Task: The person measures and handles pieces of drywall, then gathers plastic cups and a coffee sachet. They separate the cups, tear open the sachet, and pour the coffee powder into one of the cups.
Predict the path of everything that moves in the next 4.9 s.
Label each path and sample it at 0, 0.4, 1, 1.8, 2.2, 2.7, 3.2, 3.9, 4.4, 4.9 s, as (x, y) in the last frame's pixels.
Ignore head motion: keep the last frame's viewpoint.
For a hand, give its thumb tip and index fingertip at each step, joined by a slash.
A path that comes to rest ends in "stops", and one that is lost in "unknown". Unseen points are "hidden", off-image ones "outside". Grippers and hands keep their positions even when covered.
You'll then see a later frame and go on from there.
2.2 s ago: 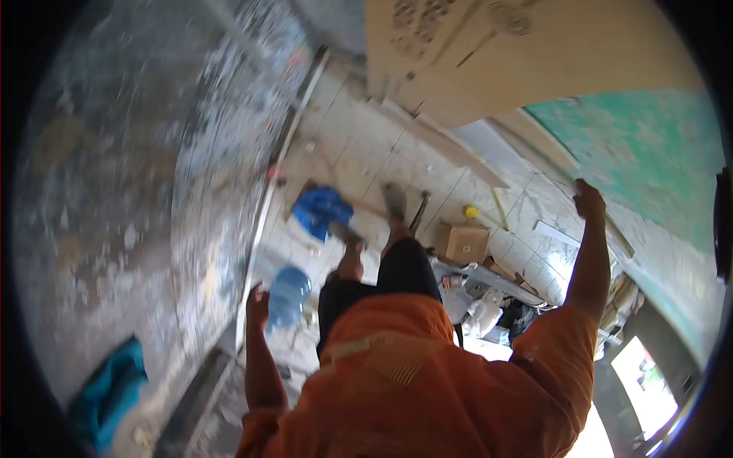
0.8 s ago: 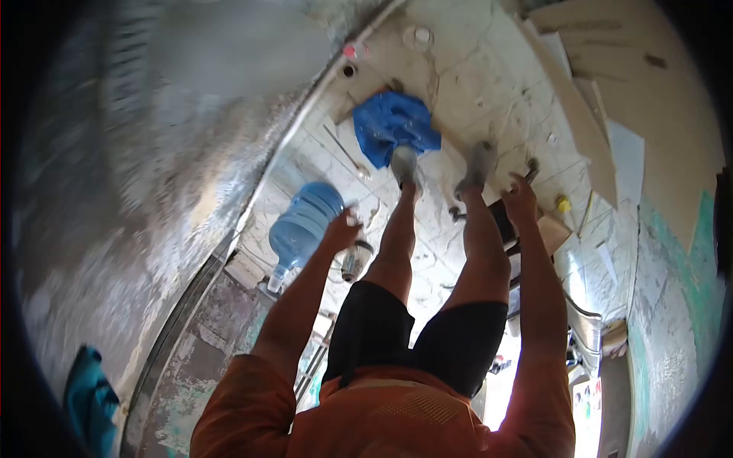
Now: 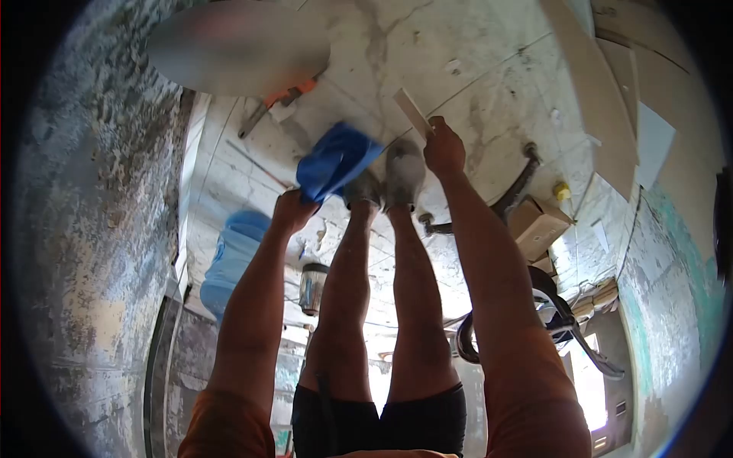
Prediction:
blue fabric bag: (336, 161) (283, 267) outside hidden (682, 307) (536, 433) (396, 384) (401, 409) (527, 321) (527, 321)
narrow drywall offcut: (416, 116) (600, 209) (611, 162) stops
left hand: (317, 201)/(307, 197) (261, 311)/(255, 302) outside unknown
right hand: (429, 139)/(431, 126) (657, 300)/(661, 298) (701, 309)/(699, 306) (572, 434)/(571, 421) outside/(461, 454) outside (407, 453)/(402, 439) outside (492, 427)/(470, 410) (435, 382)/(430, 347)

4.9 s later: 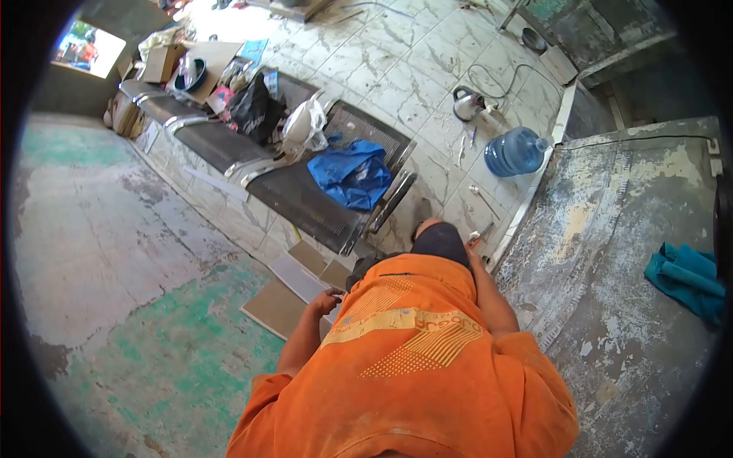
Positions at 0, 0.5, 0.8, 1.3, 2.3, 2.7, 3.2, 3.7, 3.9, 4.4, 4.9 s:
left hand: (341, 300)/(342, 292) (384, 257)/(379, 255) (428, 194)/(422, 190) (416, 157)/(409, 159) (384, 66)/(379, 73) (354, 43)/(348, 51) (292, 21)/(286, 29) (302, 17)/(297, 27) (298, 14)/(291, 23) (300, 17)/(294, 29) (302, 20)/(299, 30)
right hand: (463, 249)/(460, 250) (493, 224)/(488, 227) (537, 191)/(532, 196) (518, 147)/(514, 154) unknown

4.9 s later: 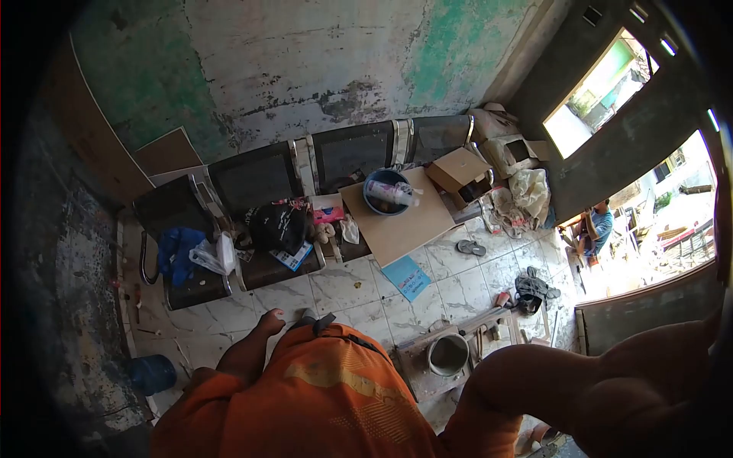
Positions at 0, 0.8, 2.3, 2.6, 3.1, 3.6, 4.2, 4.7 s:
red coffee sachets: hidden (296, 203) (296, 203) (296, 205) (291, 183) (312, 153) (410, 355) (418, 371)
left hand: (283, 323)/(281, 313) (286, 331)/(287, 325) (290, 214)/(287, 210) (284, 203)/(284, 201) (282, 180)/(282, 178) (304, 145)/(303, 142) (419, 346)/(421, 348) (414, 361)/(406, 363)

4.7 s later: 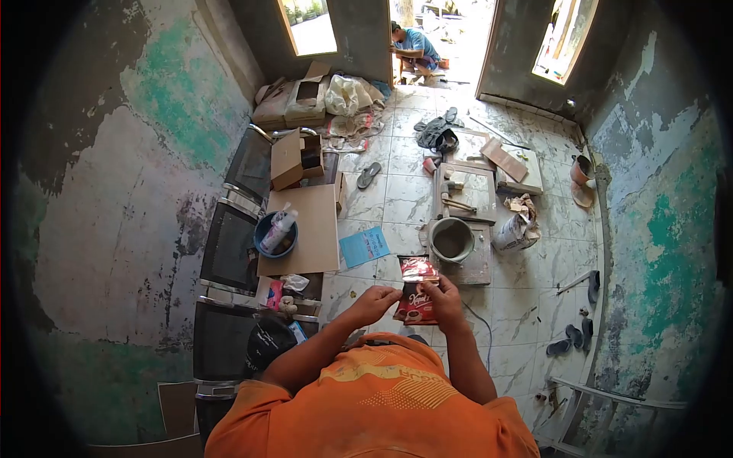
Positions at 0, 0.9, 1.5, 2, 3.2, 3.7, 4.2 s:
red coffee sachets: (417, 291) (483, 259) (456, 263) (463, 266) (533, 210) (466, 255) (443, 275)
left hand: (399, 292)/(403, 298) (327, 350)/(323, 351) (338, 341)/(336, 341) (340, 342)/(338, 342) (340, 340)/(338, 339) (338, 344)/(336, 343) (344, 342)/(342, 341)
right hand: (427, 284)/(425, 276) (510, 258)/(500, 245) (480, 255)/(469, 249) (482, 254)/(472, 245) (573, 231)/(565, 203) (480, 250)/(474, 242) (457, 283)/(453, 282)

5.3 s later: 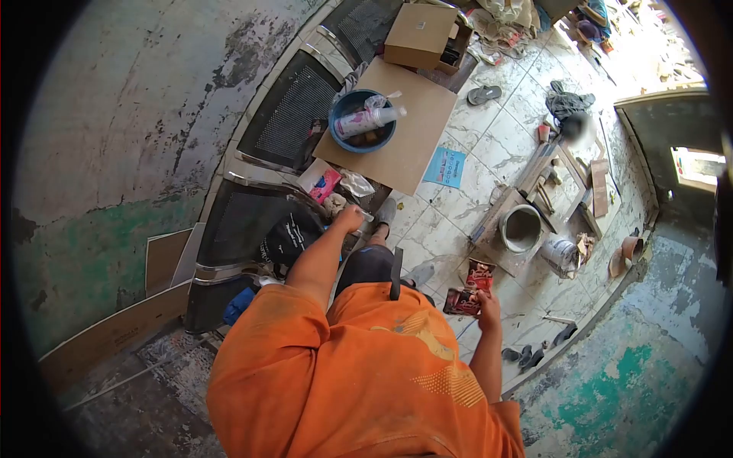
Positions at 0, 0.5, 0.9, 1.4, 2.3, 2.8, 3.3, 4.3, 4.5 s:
red coffee sachets: (470, 290) (433, 316) (440, 324) (459, 284) (536, 372) (546, 362) (562, 351) (562, 338) (566, 332)
sleeve of clear plastic cups: (368, 119) (370, 118) (375, 107) (454, 155) (551, 338) (562, 329) (575, 320) (577, 308) (581, 301)
left hand: (363, 216)/(360, 210) (379, 126)/(377, 102) (380, 116)/(369, 97) (459, 154)/(460, 143) (559, 341)/(561, 335) (569, 336)/(575, 331) (586, 324)/(589, 320) (574, 319)/(576, 313) (570, 311)/(572, 315)
right hand: (486, 289)/(481, 288) (443, 323)/(436, 325) (446, 332)/(440, 334) (485, 254)/(495, 247) (578, 348)/(565, 334) (585, 339)/(570, 327) (597, 332)/(583, 319) (595, 309)/(579, 309) (599, 300)/(582, 302)

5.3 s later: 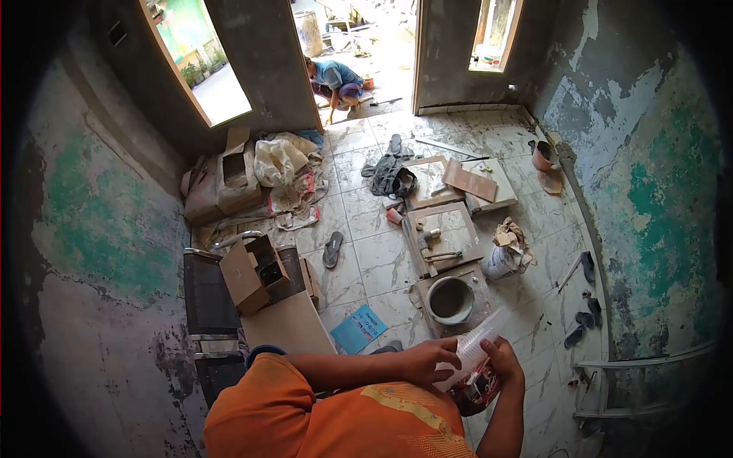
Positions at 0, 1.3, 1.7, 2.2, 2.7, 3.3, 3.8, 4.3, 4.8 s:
sleeve of clear plastic cups: (470, 350) (471, 352) (486, 351) (496, 349) (500, 348) (497, 350) stops
left hand: (450, 372)/(457, 367) (477, 359)/(482, 333) (482, 361)/(482, 344) (487, 364)/(486, 336) (477, 359)/(483, 333) (480, 360)/(480, 338) (479, 361)/(480, 339) (478, 360)/(475, 337) (472, 360)/(475, 335)
right hand: (483, 341)/(477, 339) (493, 348)/(479, 343) (491, 360)/(488, 346) (493, 361)/(498, 345) stops

